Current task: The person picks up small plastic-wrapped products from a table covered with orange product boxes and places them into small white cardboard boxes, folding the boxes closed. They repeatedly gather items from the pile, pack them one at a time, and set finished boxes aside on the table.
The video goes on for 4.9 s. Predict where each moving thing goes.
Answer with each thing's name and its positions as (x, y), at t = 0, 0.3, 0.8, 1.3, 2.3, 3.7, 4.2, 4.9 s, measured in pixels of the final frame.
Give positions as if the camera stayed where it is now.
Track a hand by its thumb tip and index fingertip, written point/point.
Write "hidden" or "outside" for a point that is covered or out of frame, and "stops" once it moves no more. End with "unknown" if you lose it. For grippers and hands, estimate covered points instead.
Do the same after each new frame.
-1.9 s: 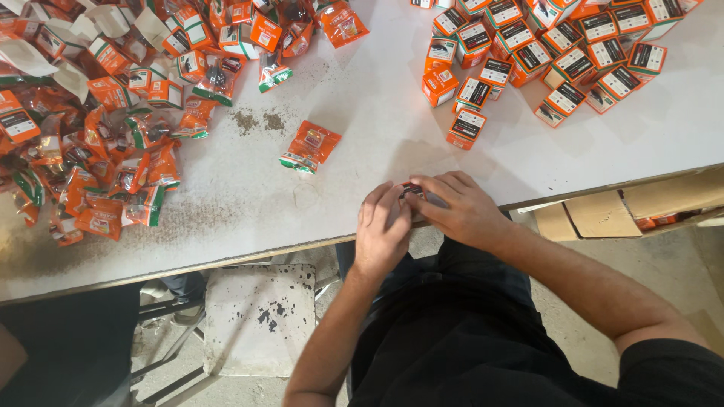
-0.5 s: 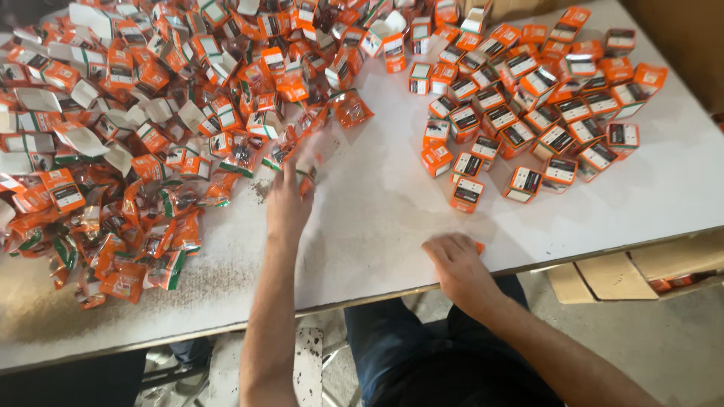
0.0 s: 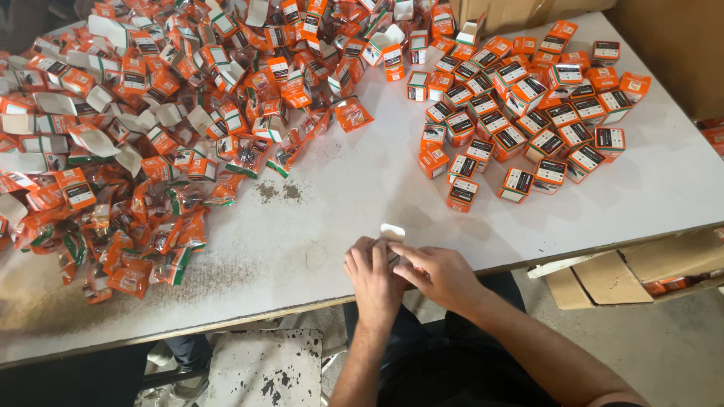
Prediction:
small orange product box: (391, 246) (404, 262) (408, 262) (406, 252) (409, 253) (418, 258) (418, 259) (416, 252)
left hand: (404, 263)/(384, 240) (407, 287)/(395, 257) (415, 285)/(396, 268) (416, 273)/(398, 240) (415, 274)/(396, 249) (422, 276)/(412, 265) (419, 273)/(400, 256) (414, 277)/(412, 263)
right hand: (398, 274)/(393, 248) (415, 255)/(414, 247) (420, 248)/(418, 240) (399, 265)/(413, 240) (413, 268)/(410, 247) (426, 265)/(429, 239) (426, 271)/(417, 253) (429, 274)/(411, 258)

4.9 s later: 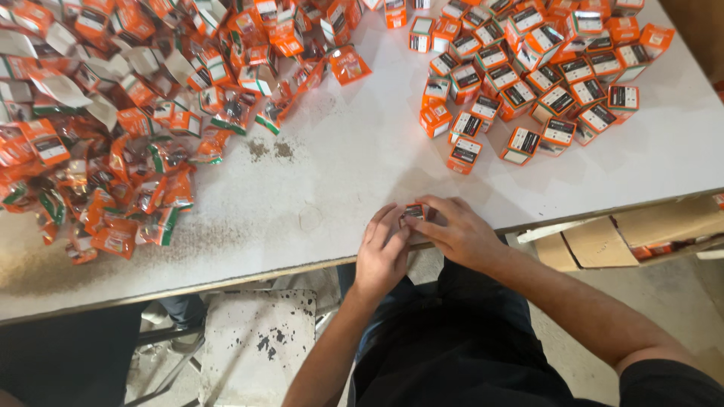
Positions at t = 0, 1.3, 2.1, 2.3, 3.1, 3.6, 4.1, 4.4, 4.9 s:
small orange product box: (414, 215) (488, 98) stops
small orange product box: hidden hidden hidden hidden (342, 31) (293, 216) (371, 211) (395, 204) (405, 199)
bunch of orange plastic packets: (130, 203) (145, 205) (285, 165) (295, 169) (280, 160) stops
orange plastic packet: hidden hidden hidden hidden hidden (405, 130) (415, 143) (420, 161) (429, 194)
left hand: (409, 240)/(408, 226) (101, 171)/(43, 171) (280, 150)/(247, 136) (268, 137)/(240, 120) (380, 77)/(377, 24) (303, 228)/(253, 203) (373, 226)/(372, 200) (392, 223)/(396, 204) (393, 220)/(403, 207)
right hand: (425, 237)/(407, 221) (322, 97)/(324, 50) (362, 116)/(359, 79) (394, 146)/(404, 89) (431, 270)/(422, 233) (419, 122)/(409, 106) (398, 153)/(406, 121) (447, 197)/(444, 182) (414, 195)/(420, 179)

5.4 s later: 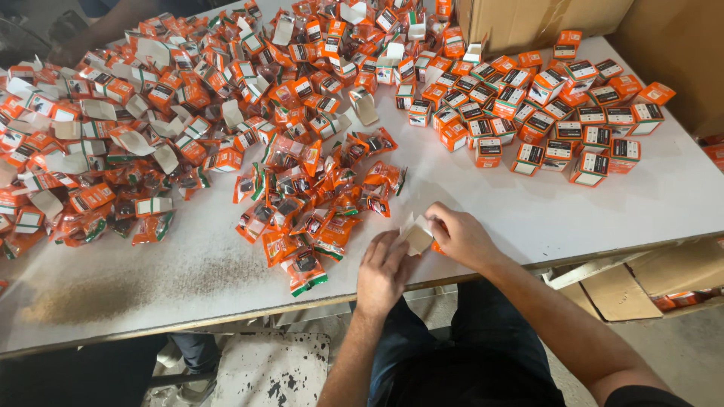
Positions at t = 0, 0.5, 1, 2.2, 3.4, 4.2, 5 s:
small orange product box: (416, 237) (427, 239) (422, 242) (430, 238) (434, 261) (481, 197) (500, 166)
orange plastic packet: (437, 244) (463, 251) (428, 244) (435, 243) hidden hidden hidden
orange plastic packet: (385, 177) (385, 177) (385, 177) (385, 177) (385, 177) (385, 177) (461, 254)
left hand: (407, 261)/(405, 242) (431, 261)/(421, 229) (430, 264)/(424, 234) (430, 264)/(426, 240) (431, 277)/(415, 252) (403, 253)/(398, 231) (332, 124)/(321, 98)
right hand: (428, 221)/(428, 216) (458, 260)/(471, 226) (425, 264)/(428, 250) (434, 256)/(432, 234) (439, 278)/(431, 257) (479, 216)/(475, 202) (453, 259)/(461, 251)

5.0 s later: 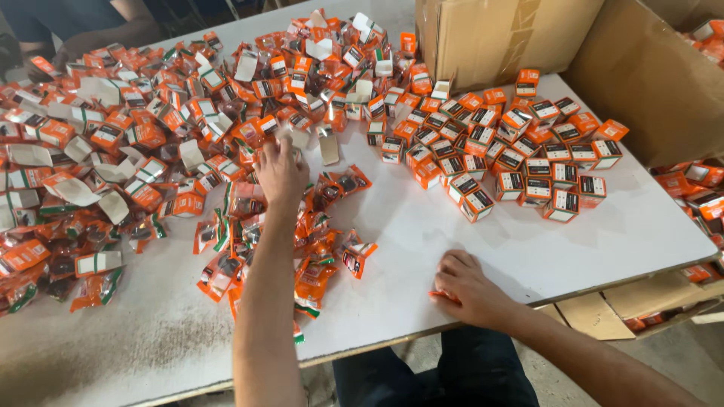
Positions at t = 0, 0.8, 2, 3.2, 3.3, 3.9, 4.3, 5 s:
small orange product box: (293, 138) (402, 300) (400, 289) (401, 285) (401, 283) (400, 278) (413, 301) (414, 301)
orange plastic packet: (443, 296) hidden (421, 285) (404, 293) (402, 286) hidden hidden hidden
left hand: (301, 161)/(289, 135) (396, 326)/(390, 291) (410, 310)/(394, 278) (408, 305)/(395, 291) (404, 308)/(399, 288) (404, 308)/(403, 292) (409, 319)/(404, 307) (408, 323)/(408, 310)
right hand: (434, 299)/(443, 290) (414, 296)/(410, 285) (423, 307)/(427, 281) (411, 304)/(405, 278) (410, 302)/(403, 277) (415, 303)/(404, 286) (427, 304)/(408, 293) (419, 325)/(410, 304)

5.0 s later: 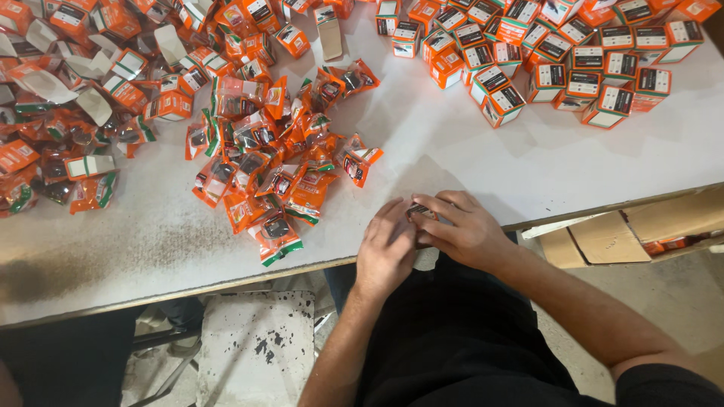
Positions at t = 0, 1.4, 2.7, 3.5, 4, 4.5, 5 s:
small orange product box: (420, 215) (511, 131) stops
small orange product box: (329, 34) (398, 202) (407, 204) (423, 198) (421, 200) (421, 207) (418, 207)
orange plastic packet: (359, 158) hidden (408, 214) (427, 202) hidden hidden hidden
left hand: (412, 237)/(413, 223) (389, 203)/(380, 187) (418, 226)/(405, 195) (420, 224)/(420, 199) (424, 227)/(419, 209) (418, 226)/(407, 211) (416, 230)/(417, 211)
right hand: (423, 238)/(415, 216) (411, 232)/(406, 208) (414, 212)/(413, 198) (429, 212)/(432, 190) (431, 212)/(426, 194) (432, 208)/(417, 195) (429, 223)/(422, 210)

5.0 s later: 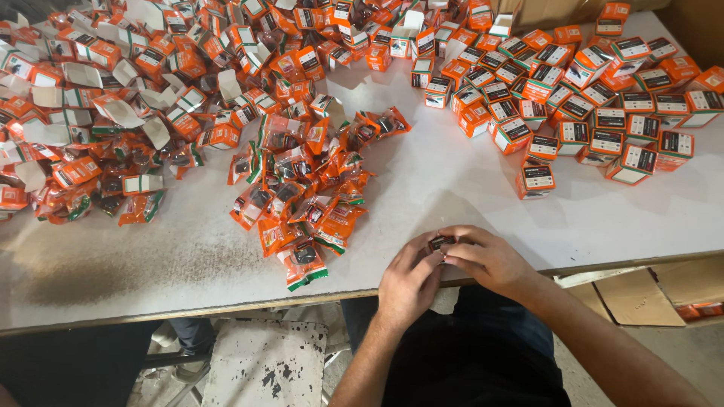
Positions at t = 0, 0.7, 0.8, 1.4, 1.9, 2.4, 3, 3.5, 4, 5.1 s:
small orange product box: (441, 246) (507, 156) stops
small orange product box: hidden hidden hidden (264, 43) (437, 219) (430, 229) (436, 232) (432, 226) (438, 232) (429, 222)
orange plastic packet: (386, 124) (386, 123) (378, 128) hidden hidden (462, 226) (462, 231) (435, 232) (439, 236) hidden
left hand: (438, 269)/(440, 250) (329, 115)/(337, 77) (329, 115)/(343, 87) (291, 37)/(267, 42) (442, 248)/(425, 209) (425, 242)/(409, 238) (445, 256)/(428, 219) (440, 254)/(428, 224) (442, 262)/(429, 235) (432, 252)/(431, 232)
right hand: (450, 264)/(445, 250) (394, 143)/(384, 123) (378, 145)/(373, 126) (428, 216)/(411, 201) (442, 228)/(439, 212) (449, 227)/(448, 221) (453, 250)/(471, 214) (445, 248)/(434, 224) (465, 255)/(448, 238) (441, 244)/(433, 223)

